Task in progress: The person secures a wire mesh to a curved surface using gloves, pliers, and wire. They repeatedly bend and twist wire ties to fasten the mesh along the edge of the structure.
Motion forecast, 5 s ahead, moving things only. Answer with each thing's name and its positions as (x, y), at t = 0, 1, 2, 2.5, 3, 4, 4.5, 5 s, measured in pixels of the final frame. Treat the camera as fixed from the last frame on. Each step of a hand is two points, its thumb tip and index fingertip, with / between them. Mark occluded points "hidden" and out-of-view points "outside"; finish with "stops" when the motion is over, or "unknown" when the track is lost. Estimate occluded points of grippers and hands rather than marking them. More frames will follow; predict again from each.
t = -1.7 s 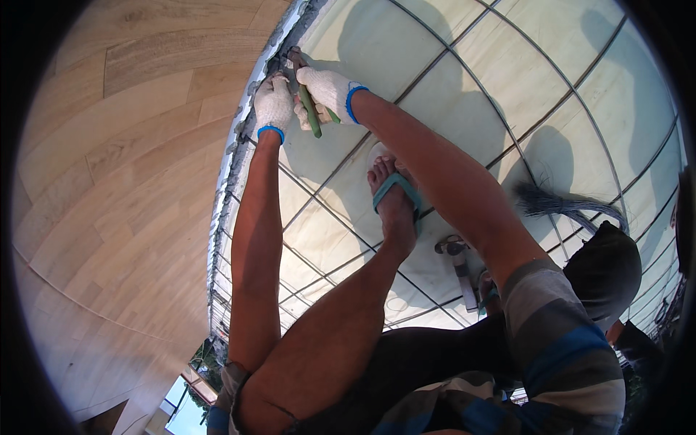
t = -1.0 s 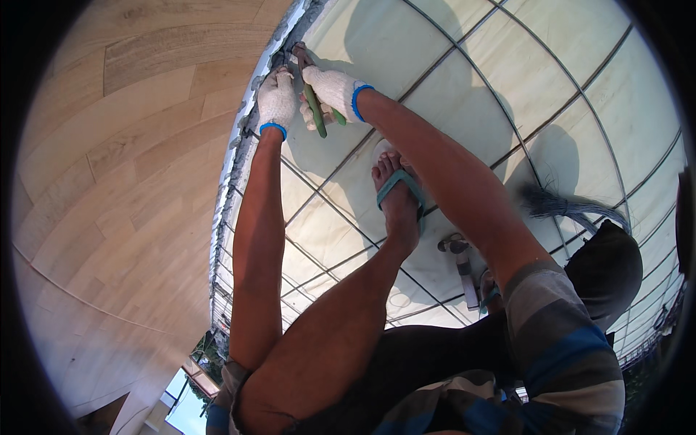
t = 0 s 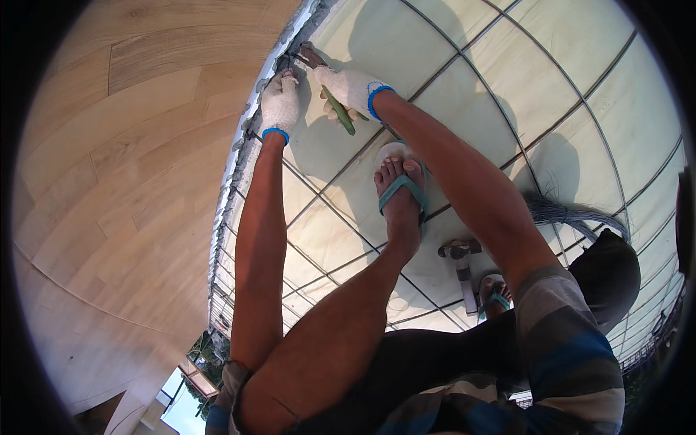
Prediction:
green-handled pliers: (325, 87) (331, 86) (295, 65) (324, 86) (312, 105) (315, 98) (316, 98) (314, 103)
left hand: (291, 71)/(295, 73) (288, 74)/(291, 73) (288, 75)/(292, 73) (283, 75)/(288, 78) (270, 83)/(298, 81) (262, 86)/(301, 77) (298, 64)/(309, 62) (305, 69)/(312, 77)
right hand: (316, 75)/(325, 98) (327, 99)/(336, 89) (321, 82)/(323, 76) (304, 93)/(318, 95) (307, 102)/(297, 107) (308, 95)/(301, 105) (306, 97)/(310, 115) (300, 126)/(322, 116)

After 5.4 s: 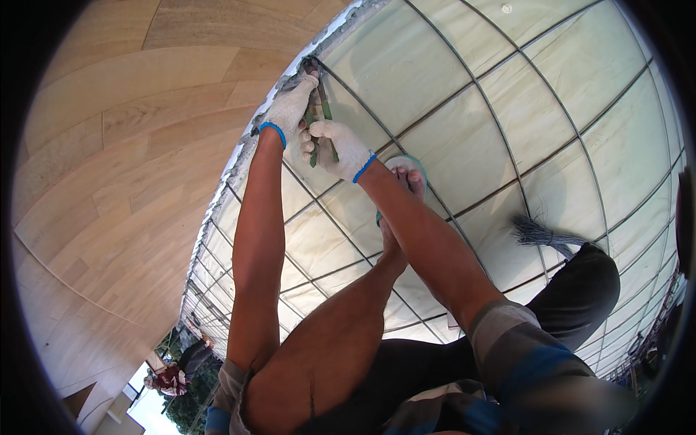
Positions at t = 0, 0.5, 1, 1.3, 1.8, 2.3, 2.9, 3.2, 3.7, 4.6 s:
green-handled pliers: (319, 110) (327, 107) (286, 96) (330, 109) (325, 107) (325, 112) (324, 108) (332, 108) (329, 107) (325, 106)
left hand: (314, 78)/(317, 93) (311, 81)/(323, 81) (292, 86)/(321, 81) (319, 80)/(333, 84) (324, 85)/(331, 91) (329, 89)/(321, 104) (325, 84)/(320, 98) (335, 82)/(340, 93) (324, 79)/(337, 80) (330, 87)/(336, 91)
right hand: (313, 127)/(305, 125) (342, 84)/(310, 103) (311, 86)/(283, 97) (345, 95)/(316, 119) (302, 127)/(335, 106) (319, 134)/(317, 140) (314, 133)/(314, 127) (327, 128)/(333, 125) (326, 119)/(316, 123) (305, 138)/(334, 120)

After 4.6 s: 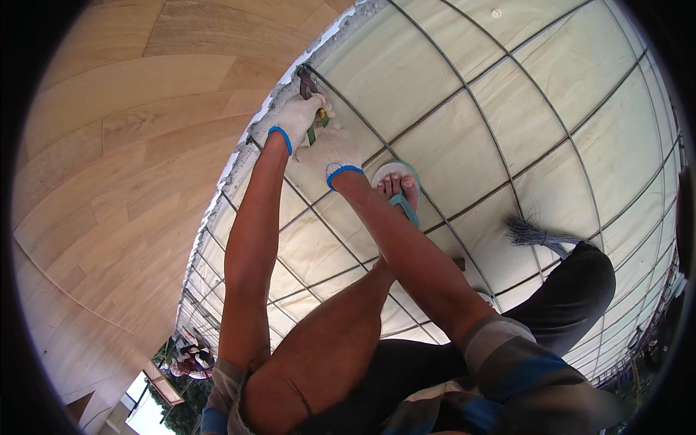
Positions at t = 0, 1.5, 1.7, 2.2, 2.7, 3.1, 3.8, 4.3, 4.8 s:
green-handled pliers: (316, 114) (319, 119) (323, 120) (321, 117) (315, 119) (326, 111) (323, 117) (319, 164) (313, 198)
left hand: (321, 95)/(327, 99) (318, 97)/(328, 103) (324, 104)/(332, 111) (322, 98)/(333, 106) (315, 89)/(322, 96) (318, 87)/(327, 92) (319, 95)/(331, 98) (283, 135)/(300, 117) (274, 188)/(279, 181)
right hand: (297, 147)/(326, 129) (326, 138)/(312, 146) (322, 145)/(330, 144) (304, 137)/(330, 116) (317, 121)/(308, 145) (345, 115)/(322, 121) (341, 129)/(316, 132) (342, 201)/(324, 196) (340, 235)/(321, 223)

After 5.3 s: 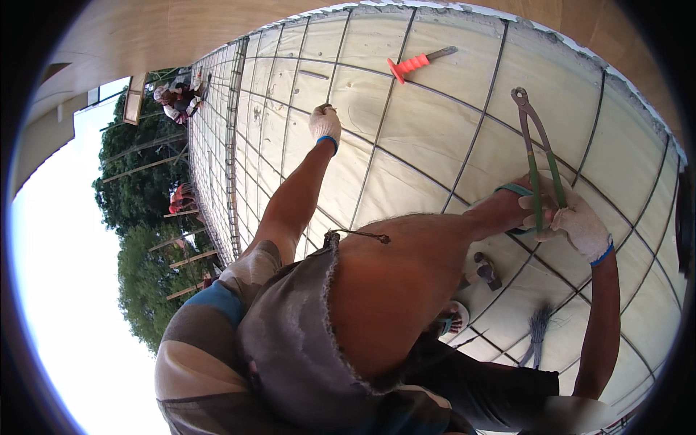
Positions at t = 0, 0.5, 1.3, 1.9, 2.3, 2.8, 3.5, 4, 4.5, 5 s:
green-handled pliers: (539, 158) (603, 224) (588, 225) stops
thin tie wire strands: hidden hidden hidden (522, 383) (495, 416) (544, 426) (566, 279) (557, 247) (551, 251) (554, 243)
left hand: (327, 106)/(330, 107) (355, 124)/(346, 117) (559, 211)/(552, 175) (562, 222)/(553, 182) (557, 219)/(552, 180) (532, 141)/(528, 142) (584, 269)/(575, 283) (604, 175)/(606, 179) (596, 156)/(607, 169) (520, 99)/(545, 114)
right hand: (548, 217)/(532, 178) (586, 283)/(592, 240) (585, 339)/(593, 332) (515, 401)/(522, 396) outside outside (491, 326)/(504, 313) (462, 344)/(471, 330) (463, 355)/(475, 339) (556, 337)/(568, 332)

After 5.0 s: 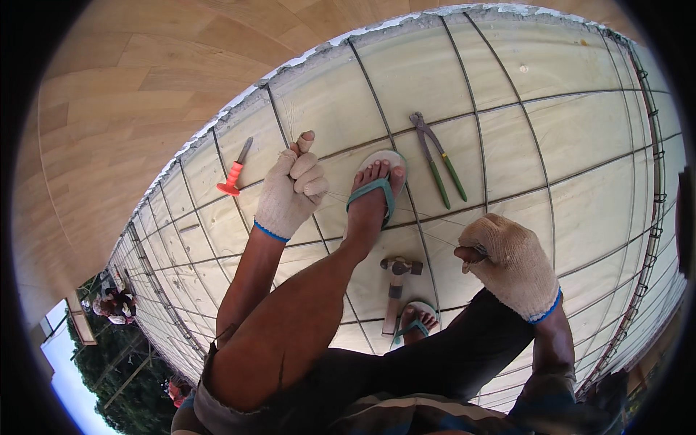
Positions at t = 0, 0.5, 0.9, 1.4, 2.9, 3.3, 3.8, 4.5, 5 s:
thin tie wire strands: (386, 209) (383, 219) (410, 219) (403, 235) (406, 230) (419, 215) (403, 237) (415, 226) (403, 159)
left hand: (291, 144)/(310, 136) (296, 154)/(324, 158) (359, 211)/(374, 215) (360, 250)/(372, 244) (358, 245)/(387, 231) (369, 243)/(390, 228) (346, 219)/(376, 203) (366, 225)/(388, 225) (338, 127)/(358, 113)
right hand: (473, 259)/(472, 246) (472, 225)/(461, 197) (461, 219)/(451, 205) (454, 229)/(437, 214) (433, 243)/(424, 217) (454, 213)/(447, 194) (445, 261)/(435, 246) (451, 242)/(432, 232) (473, 175)/(448, 181)

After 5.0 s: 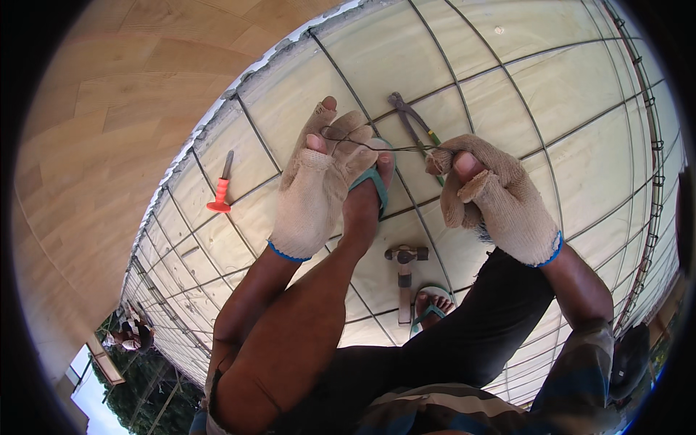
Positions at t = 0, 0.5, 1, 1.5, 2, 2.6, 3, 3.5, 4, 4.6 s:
thin tie wire strands: (386, 148) (388, 201) (387, 156) (382, 159) (375, 163) (369, 181) (370, 191) (363, 180) (357, 171) (324, 125)
left hand: (310, 127)/(331, 106) (306, 107)/(360, 113) (304, 92)/(352, 82) (307, 164)/(356, 153) (255, 100)/(303, 119) (286, 121)/(317, 154) (271, 118)/(305, 124) (350, 285)/(366, 268) (308, 149)/(335, 118) (293, 131)/(313, 111)
right hand: (464, 154)/(438, 163) (433, 205)/(413, 191) (410, 183)/(393, 147) (380, 174)/(360, 167) (401, 187)/(374, 163) (397, 186)/(375, 159) (386, 197)/(364, 204) (391, 233)/(383, 247) (385, 183)/(368, 202) (338, 130)/(327, 140)

